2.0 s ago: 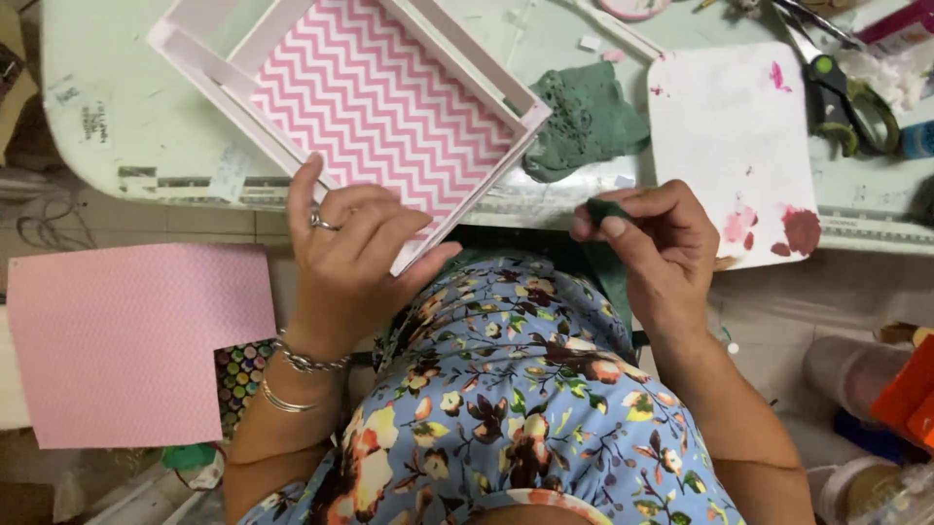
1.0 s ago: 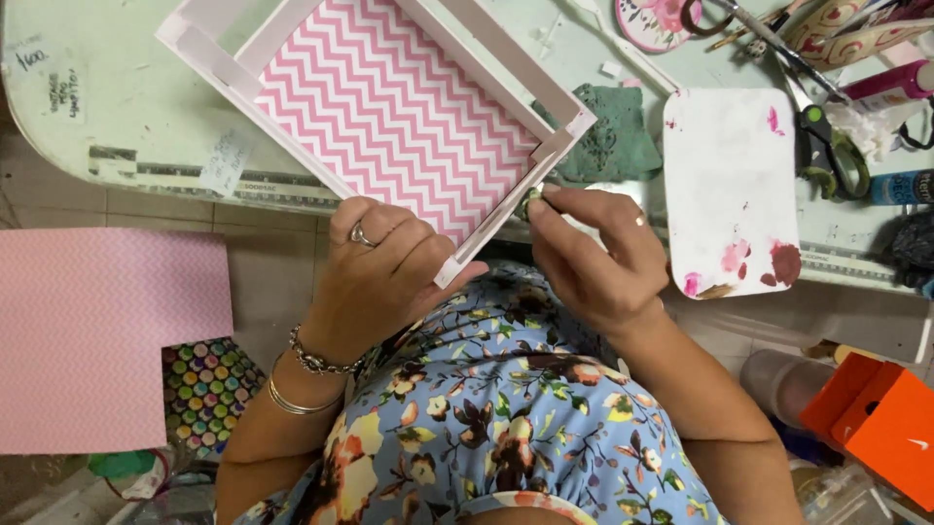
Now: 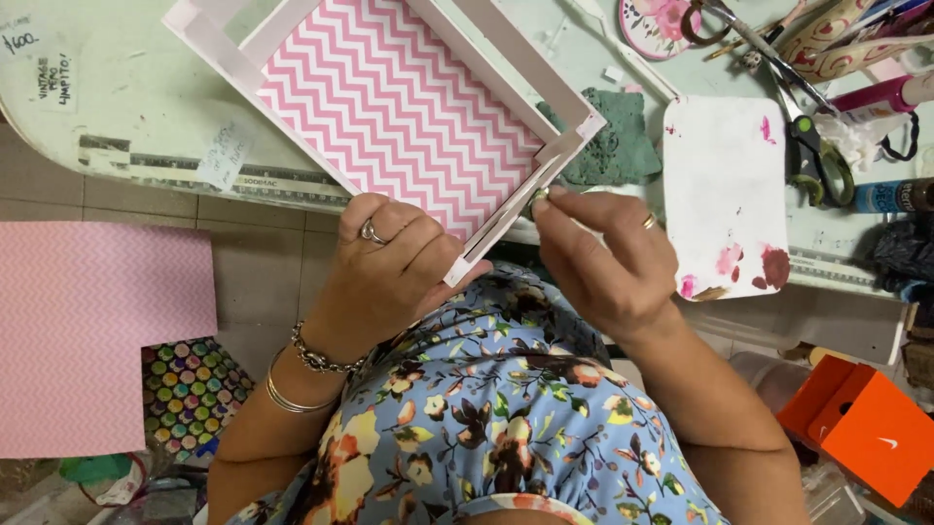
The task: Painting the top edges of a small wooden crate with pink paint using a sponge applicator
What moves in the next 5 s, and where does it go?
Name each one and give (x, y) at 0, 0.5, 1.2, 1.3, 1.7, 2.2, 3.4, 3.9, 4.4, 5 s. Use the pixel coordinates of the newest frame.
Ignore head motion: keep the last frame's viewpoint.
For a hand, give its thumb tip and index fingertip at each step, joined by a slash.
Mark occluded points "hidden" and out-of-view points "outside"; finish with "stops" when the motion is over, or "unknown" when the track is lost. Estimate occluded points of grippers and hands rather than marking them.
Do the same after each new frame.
pale wooden crate with pink chevron base: (391, 111) (387, 106) (387, 97) (391, 96) (392, 97) (386, 97) (385, 107) (400, 138) (394, 132) (388, 111)
small dark green sponge: (539, 200) (613, 98) (644, 142) (635, 139) (615, 134) (620, 132) (587, 101) (558, 185) (492, 253) (573, 210)
left hand: (492, 264)/(449, 250) (491, 270)/(447, 255) (533, 123)/(539, 135) (559, 133)/(544, 141) (557, 128)/(550, 135) (564, 132)/(538, 141) (426, 178)/(402, 203) (414, 201)/(409, 209) (402, 207)/(398, 218) (402, 211)/(395, 223)
right hand: (553, 205)/(554, 195) (607, 118)/(611, 110) (654, 162)/(653, 146) (641, 164)/(647, 148) (621, 155)/(628, 143) (626, 151)/(631, 141) (602, 129)/(594, 117) (554, 208)/(557, 208) (515, 261)/(506, 253) (594, 212)/(583, 210)

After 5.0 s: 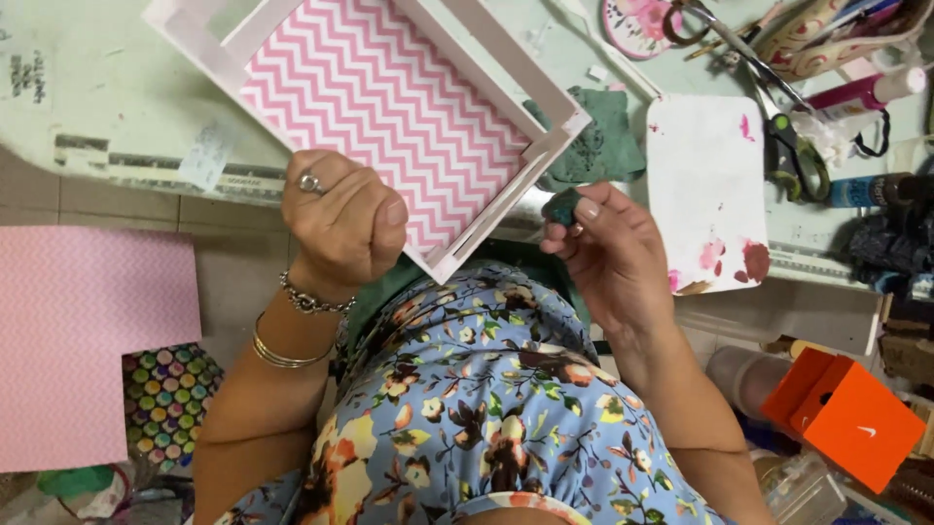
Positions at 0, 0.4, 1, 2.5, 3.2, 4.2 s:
pale wooden crate with pink chevron base: (376, 108) (376, 110) (377, 115) (393, 121) (396, 116) (356, 117)
small dark green sponge: (562, 207) (556, 213) (546, 225) (475, 253) (440, 256) (553, 194)
left hand: (392, 208)/(384, 222) (387, 207)/(380, 224) (392, 208)/(386, 223) (386, 250)/(342, 179) (398, 244)/(342, 177) (369, 219)/(276, 226)
right hand: (583, 209)/(572, 206) (578, 208)/(563, 212) (571, 231)/(566, 224) (478, 268)/(481, 258) (463, 283)/(454, 258) (561, 200)/(560, 196)

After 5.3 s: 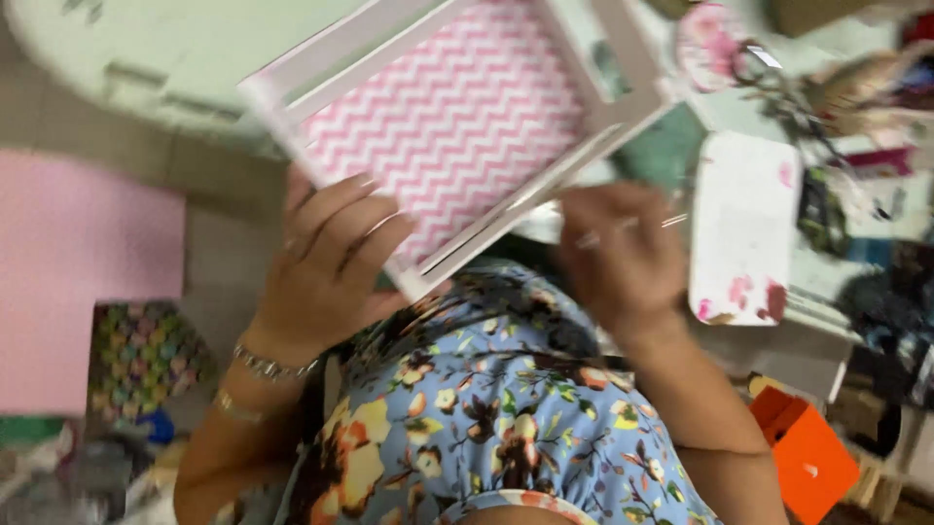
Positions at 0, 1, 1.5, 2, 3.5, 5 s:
small dark green sponge: hidden (692, 177) (797, 317) (818, 296) (745, 287) (625, 112)
left hand: (454, 291)/(408, 220) (464, 298)/(424, 210) (451, 310)/(419, 251) (432, 360)/(480, 335) (599, 304)/(658, 314) (441, 268)/(416, 234)
right hand: (570, 213)/(563, 203) (704, 191)/(696, 190) (805, 326)/(810, 321) (817, 303)/(829, 301) (747, 286)/(750, 289) (626, 128)/(624, 130)

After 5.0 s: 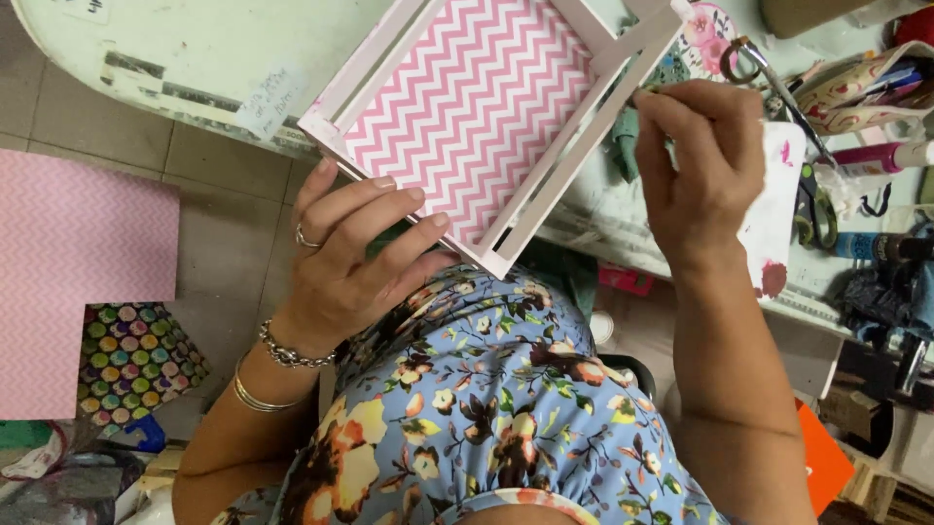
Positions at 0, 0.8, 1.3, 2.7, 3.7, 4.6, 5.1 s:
pale wooden crate with pink chevron base: (479, 114) (488, 108) (489, 104) (490, 109) (514, 122) stops
small dark green sponge: (641, 95) (490, 240) (490, 249) (658, 213) (612, 235) (568, 247) (541, 254)
left hand: (458, 249)/(437, 213) (455, 227)/(403, 168) (449, 237)/(402, 173) (518, 270)/(522, 249) (513, 273)/(511, 231) stops
right hand: (642, 111)/(640, 112) (502, 275)/(495, 250) (502, 279)/(495, 255) (661, 221)/(653, 223) (614, 245)/(604, 245) (583, 263)/(579, 259) (543, 278)/(537, 266)

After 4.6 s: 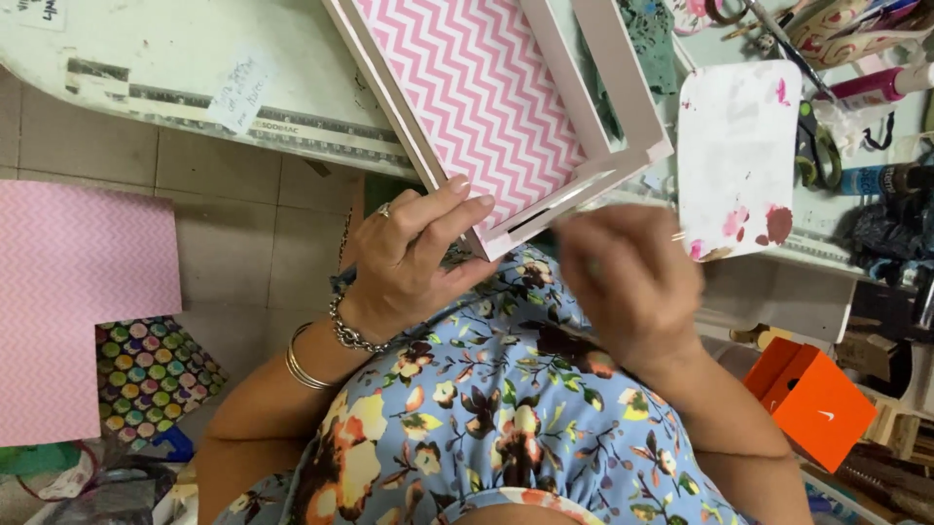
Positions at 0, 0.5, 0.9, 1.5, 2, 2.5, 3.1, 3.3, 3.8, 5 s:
pale wooden crate with pink chevron base: (489, 96) (491, 92) (498, 91) (498, 90) (498, 88) (454, 94) (482, 125) (458, 135) (464, 103) (451, 108)
small dark green sponge: (551, 213) (523, 224) (510, 221) (504, 228) (583, 242) (635, 231) (671, 146) (710, 196) (765, 267) (764, 263)
white paint-stained palette: (737, 157) (737, 157) (737, 157) (737, 157) (737, 157) (737, 157) (737, 157) (737, 157) (737, 157) (792, 286)
left hand: (499, 248)/(491, 204) (503, 248)/(490, 197) (510, 248)/(496, 200) (508, 241)/(494, 197) (508, 257)/(488, 173) (516, 200)/(446, 161) (512, 285)/(520, 265) (467, 275)/(420, 269) (462, 261)/(431, 269) (658, 344)/(706, 322)
right hand: (569, 229)/(565, 225) (527, 248)/(520, 236) (521, 238)/(518, 230) (518, 245)/(513, 236) (585, 260)/(580, 253) (641, 248)/(646, 239) (675, 159)/(681, 146) (658, 182)/(653, 167) (757, 281)/(765, 272) (726, 309)/(744, 265)

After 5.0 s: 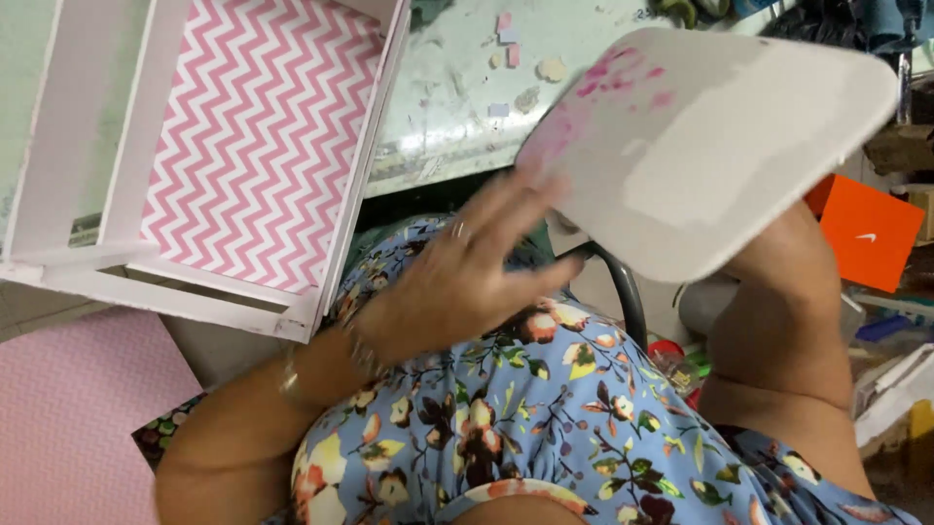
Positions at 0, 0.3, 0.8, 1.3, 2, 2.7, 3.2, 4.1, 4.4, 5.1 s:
pale wooden crate with pink chevron base: (233, 149) (233, 149) (233, 149) (233, 149) (233, 149) (180, 155) (170, 174) (162, 193) (162, 192) (196, 159)
small dark green sponge: (643, 141) (636, 142) (622, 121) (535, 115) (349, 101) hidden hidden hidden (236, 323) hidden
white paint-stained palette: (703, 146) (568, 64) (535, 64) (542, 38) outside stops
left hand: (564, 285)/(579, 251) (570, 165)/(559, 98) (539, 147)/(519, 93) (555, 156)/(532, 89) (245, 334)/(263, 284) (270, 369)/(232, 293) (259, 369)/(215, 307) (224, 393)/(184, 332) (234, 395)/(187, 333) (262, 381)/(224, 317)
right hand: (668, 195)/(669, 136) (643, 144)/(639, 130) (638, 124)/(632, 116) (640, 123)/(612, 121) (365, 104)/(356, 110) (349, 160)/(335, 154) (328, 198)/(315, 206) (308, 281)/(318, 291) (272, 358)/(239, 337) (389, 25)/(385, 21)

